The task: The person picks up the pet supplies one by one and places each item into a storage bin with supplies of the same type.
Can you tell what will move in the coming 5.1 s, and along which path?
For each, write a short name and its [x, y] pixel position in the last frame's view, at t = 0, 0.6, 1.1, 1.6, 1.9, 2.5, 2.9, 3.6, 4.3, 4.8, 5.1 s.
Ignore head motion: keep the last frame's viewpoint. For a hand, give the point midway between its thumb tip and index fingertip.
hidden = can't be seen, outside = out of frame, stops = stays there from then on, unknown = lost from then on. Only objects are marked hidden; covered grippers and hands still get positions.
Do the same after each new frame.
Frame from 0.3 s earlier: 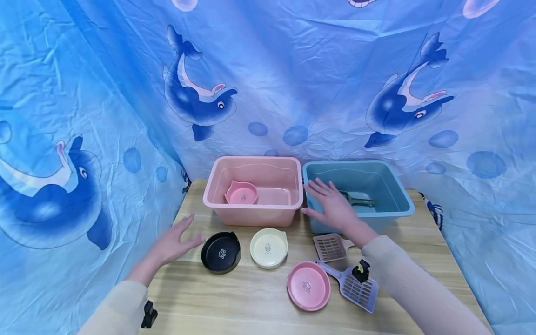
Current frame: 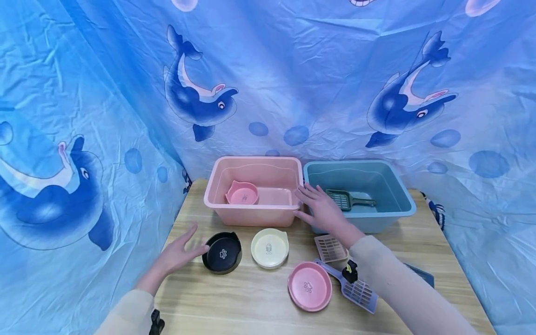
black pet bowl: [222, 252] [222, 252] [222, 252] [222, 252] [222, 252] [222, 252] [222, 252] [225, 253] [220, 251] [207, 232] [207, 212]
left hand: [195, 237] [199, 248] [202, 249] [201, 248] [199, 247] [202, 239] [208, 239] [207, 245] [203, 242] [191, 218] [194, 195]

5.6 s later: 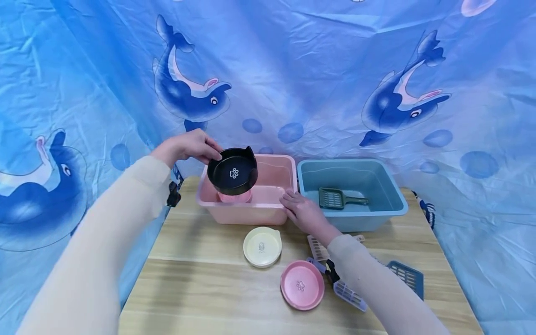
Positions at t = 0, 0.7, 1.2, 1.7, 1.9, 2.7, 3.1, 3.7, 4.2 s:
black pet bowl: [233, 172] [258, 181] [264, 185] [269, 188] [270, 191] [269, 196] stops
left hand: [216, 156] [243, 167] [252, 171] [259, 174] [260, 176] [261, 171] [246, 165] [222, 194] [219, 223]

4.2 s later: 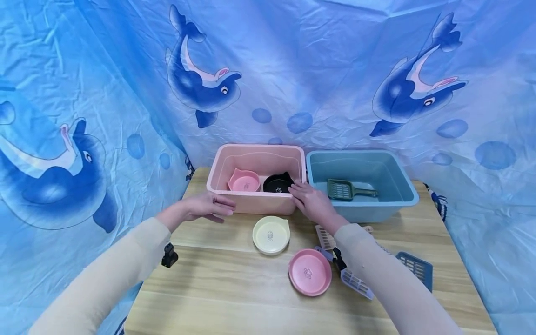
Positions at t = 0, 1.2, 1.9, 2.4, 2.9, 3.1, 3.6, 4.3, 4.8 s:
cream pet bowl: [271, 235] [271, 235] [271, 235] [272, 236] [267, 241] [263, 241] [249, 232] [241, 185] [244, 170]
left hand: [228, 210] [251, 227] [253, 229] [254, 229] [250, 233] [246, 232] [233, 219] [223, 169] [229, 154]

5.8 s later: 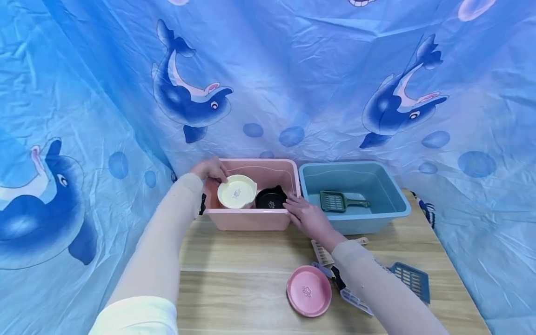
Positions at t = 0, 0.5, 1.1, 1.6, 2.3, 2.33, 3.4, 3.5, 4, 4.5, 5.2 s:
left hand: [222, 180] [223, 181] [224, 172] [216, 175] [210, 205] [211, 206] [216, 209] stops
right hand: [279, 210] [280, 210] [279, 210] [279, 210] [279, 210] [279, 210] [285, 221] [288, 226] [305, 241] [313, 250] [304, 261]

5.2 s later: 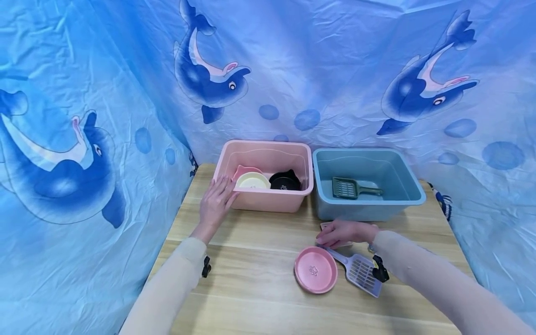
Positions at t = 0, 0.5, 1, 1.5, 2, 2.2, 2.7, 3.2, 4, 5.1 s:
pink pet bowl: [316, 270] [316, 270] [316, 270] [316, 270] [316, 270] [313, 280] [314, 278] [314, 277] [310, 277] [307, 259]
right hand: [314, 244] [312, 249] [312, 253] [308, 255] [309, 260] [309, 260] [310, 261] [312, 260] [311, 260] [307, 239]

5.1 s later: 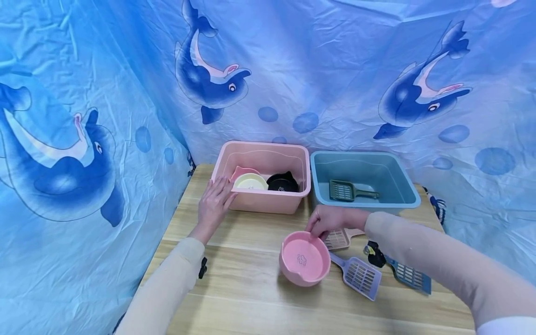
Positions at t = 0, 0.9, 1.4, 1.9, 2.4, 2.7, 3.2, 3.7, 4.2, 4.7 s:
pink pet bowl: [304, 259] [295, 189] [282, 174] [279, 174] [284, 177] [285, 178] [284, 180] stops
right hand: [304, 240] [293, 171] [283, 156] [281, 159] [282, 162] [283, 163] [282, 166] [283, 167] [294, 158] [338, 173]

